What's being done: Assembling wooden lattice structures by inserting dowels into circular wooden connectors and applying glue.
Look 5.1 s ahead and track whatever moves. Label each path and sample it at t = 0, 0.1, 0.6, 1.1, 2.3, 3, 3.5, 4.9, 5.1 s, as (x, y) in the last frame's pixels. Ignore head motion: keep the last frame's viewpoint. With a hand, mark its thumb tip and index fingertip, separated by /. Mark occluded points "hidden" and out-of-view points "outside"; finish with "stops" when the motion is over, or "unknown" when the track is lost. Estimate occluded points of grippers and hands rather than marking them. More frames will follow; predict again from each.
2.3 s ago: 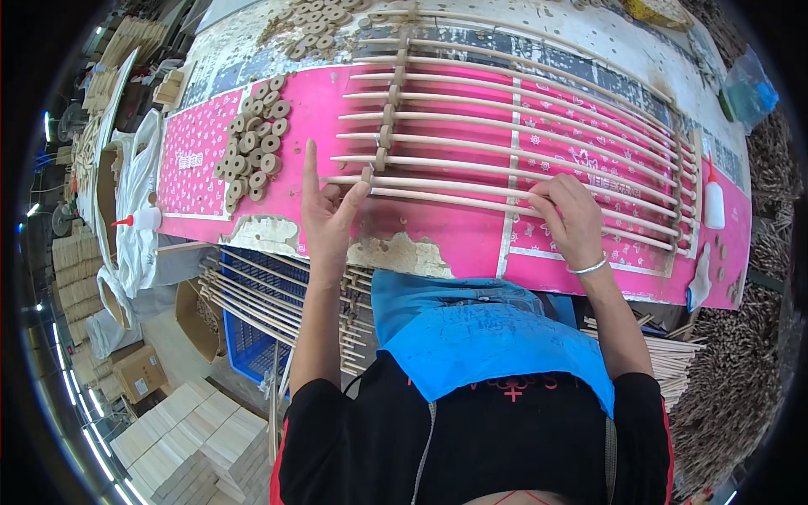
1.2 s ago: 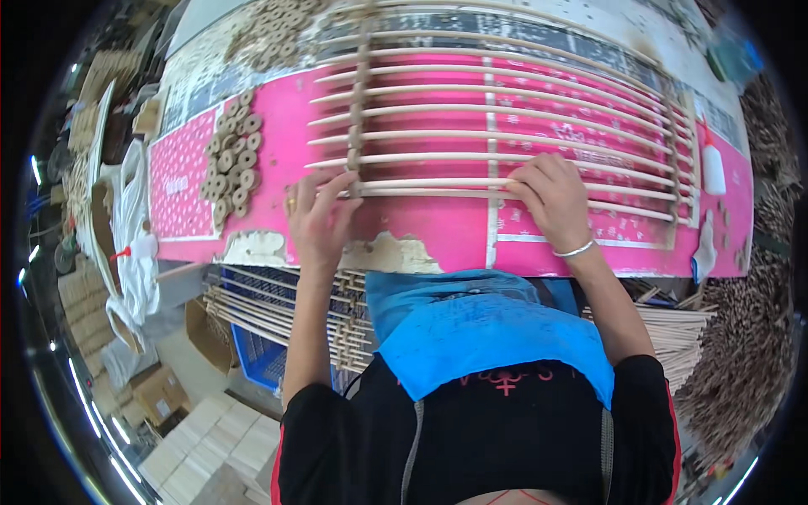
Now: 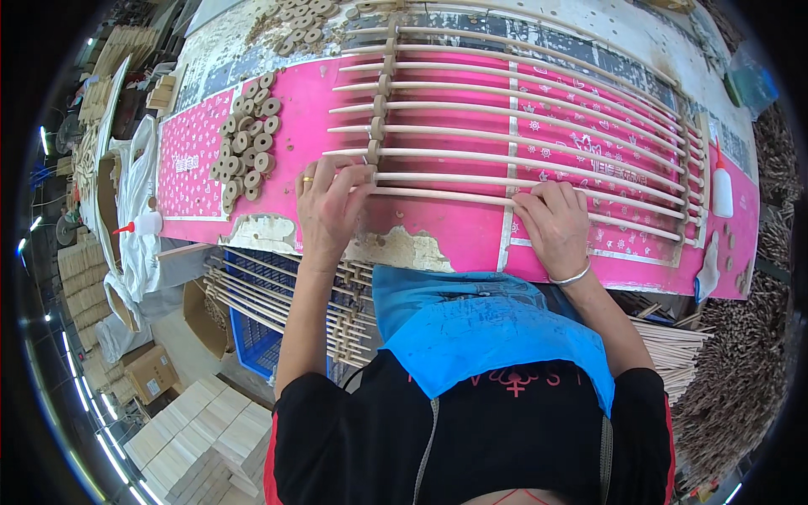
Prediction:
pair of knob-ended wooden dowels: (530, 194) (530, 198) (526, 195) (524, 184) (526, 201) (529, 200) (527, 198) (571, 208) (570, 207)
round brown wooden connector ring: hidden hidden (262, 145) (297, 152) (361, 196) (367, 202) (359, 201) (407, 218) (408, 225)
left hand: (371, 186)/(368, 167) (361, 182)/(360, 165) (271, 142)/(259, 132) (289, 154)/(298, 143) (358, 198)/(307, 162) (370, 216)/(362, 187) (363, 215)/(353, 187) (482, 188)/(503, 189) (482, 188)/(503, 189)
right hand: (520, 210)/(522, 197) (521, 215)/(523, 203) (530, 211)/(530, 200) (535, 193)/(535, 181) (523, 209)/(529, 200) (516, 211)/(523, 202) (506, 209)/(509, 195) (563, 227)/(567, 217) (565, 228)/(568, 222)

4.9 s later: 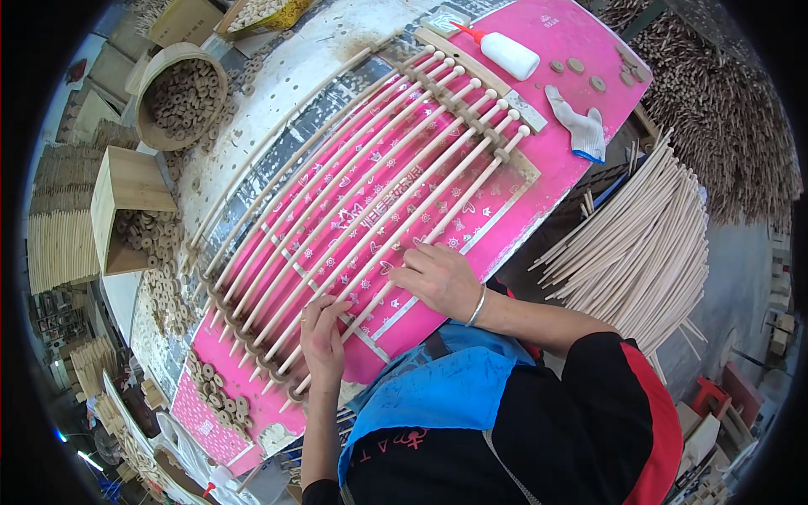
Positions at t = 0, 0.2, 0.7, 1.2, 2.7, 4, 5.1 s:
pair of knob-ended wooden dowels: (398, 259) (395, 260) (387, 268) (361, 316) (345, 430) hidden hidden
pair of knob-ended wooden dowels: (371, 225) (371, 225) (371, 225) (371, 225) (371, 225) (359, 234) (248, 419)
round brown wooden connector ring: (297, 394) (301, 397) (298, 400) (296, 417) hidden hidden hidden
left hand: (332, 319)/(342, 306) (330, 320)/(341, 307) (364, 326)/(354, 307) (367, 333)/(365, 303) (344, 431)/(340, 439) (333, 297)/(311, 277) (281, 460)/(257, 457)
right hand: (402, 283)/(396, 274) (404, 282)/(400, 276) (395, 286)/(393, 275) (432, 287)/(429, 283) (444, 248)/(445, 241) (373, 246)/(363, 238) (397, 310)/(388, 310)

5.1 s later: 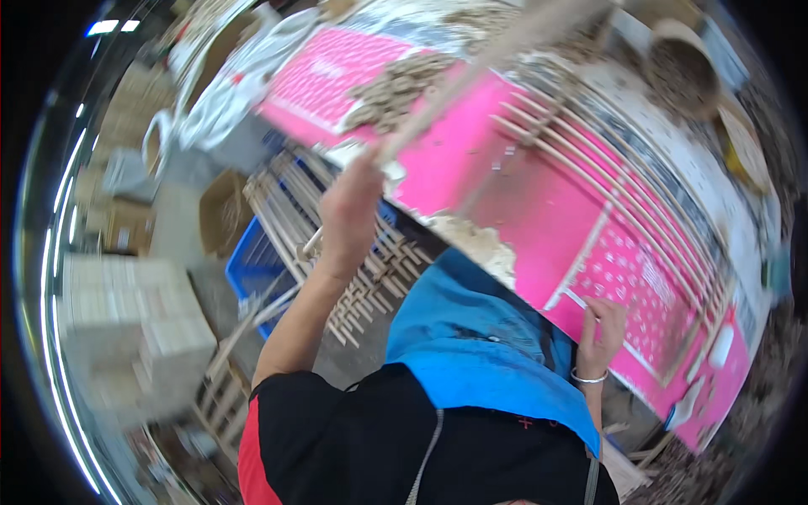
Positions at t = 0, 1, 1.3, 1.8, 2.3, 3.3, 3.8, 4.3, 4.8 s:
pair of knob-ended wooden dowels: (410, 133) (334, 216) (345, 216) hidden hidden hidden hidden hidden hidden
pair of knob-ended wooden dowels: (621, 215) (621, 215) (621, 215) (621, 215) (616, 202) (621, 226) (427, 181) (300, 261) hidden
left hand: (375, 184)/(379, 148) (343, 220)/(339, 217) (353, 216)/(345, 216) (300, 200)/(292, 193) (590, 178)/(610, 172) (596, 213)/(615, 201) (402, 217)/(407, 182) (311, 266)/(301, 262) (327, 235)/(320, 235)
right hand: (589, 308)/(589, 300) (584, 283)/(581, 276) (582, 286)/(579, 279) (568, 292)/(568, 284) (617, 225)/(624, 209) (593, 279)/(595, 271) (600, 286)/(599, 279) (605, 287)/(604, 280) (602, 297)/(601, 291)

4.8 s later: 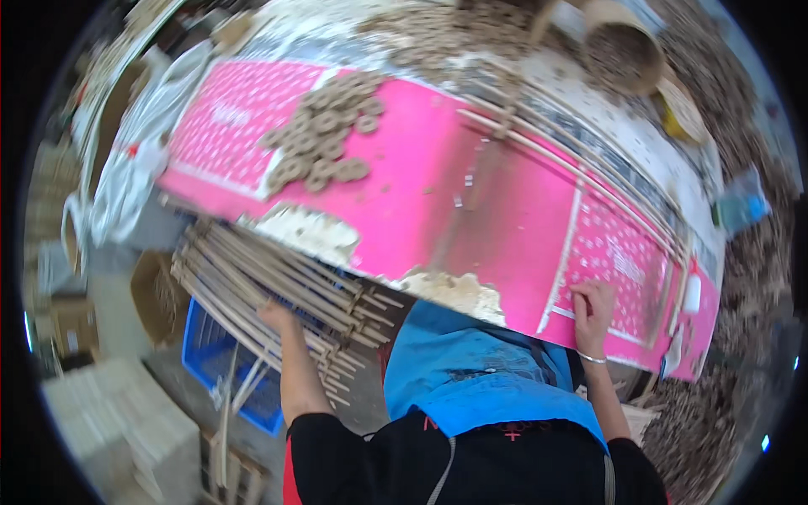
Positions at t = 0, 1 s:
pair of knob-ended wooden dowels: (591, 174) (607, 193)
left hand: (271, 296)/(264, 297) (589, 174)/(598, 170)
right hand: (579, 295)/(577, 290) (607, 214)/(611, 203)

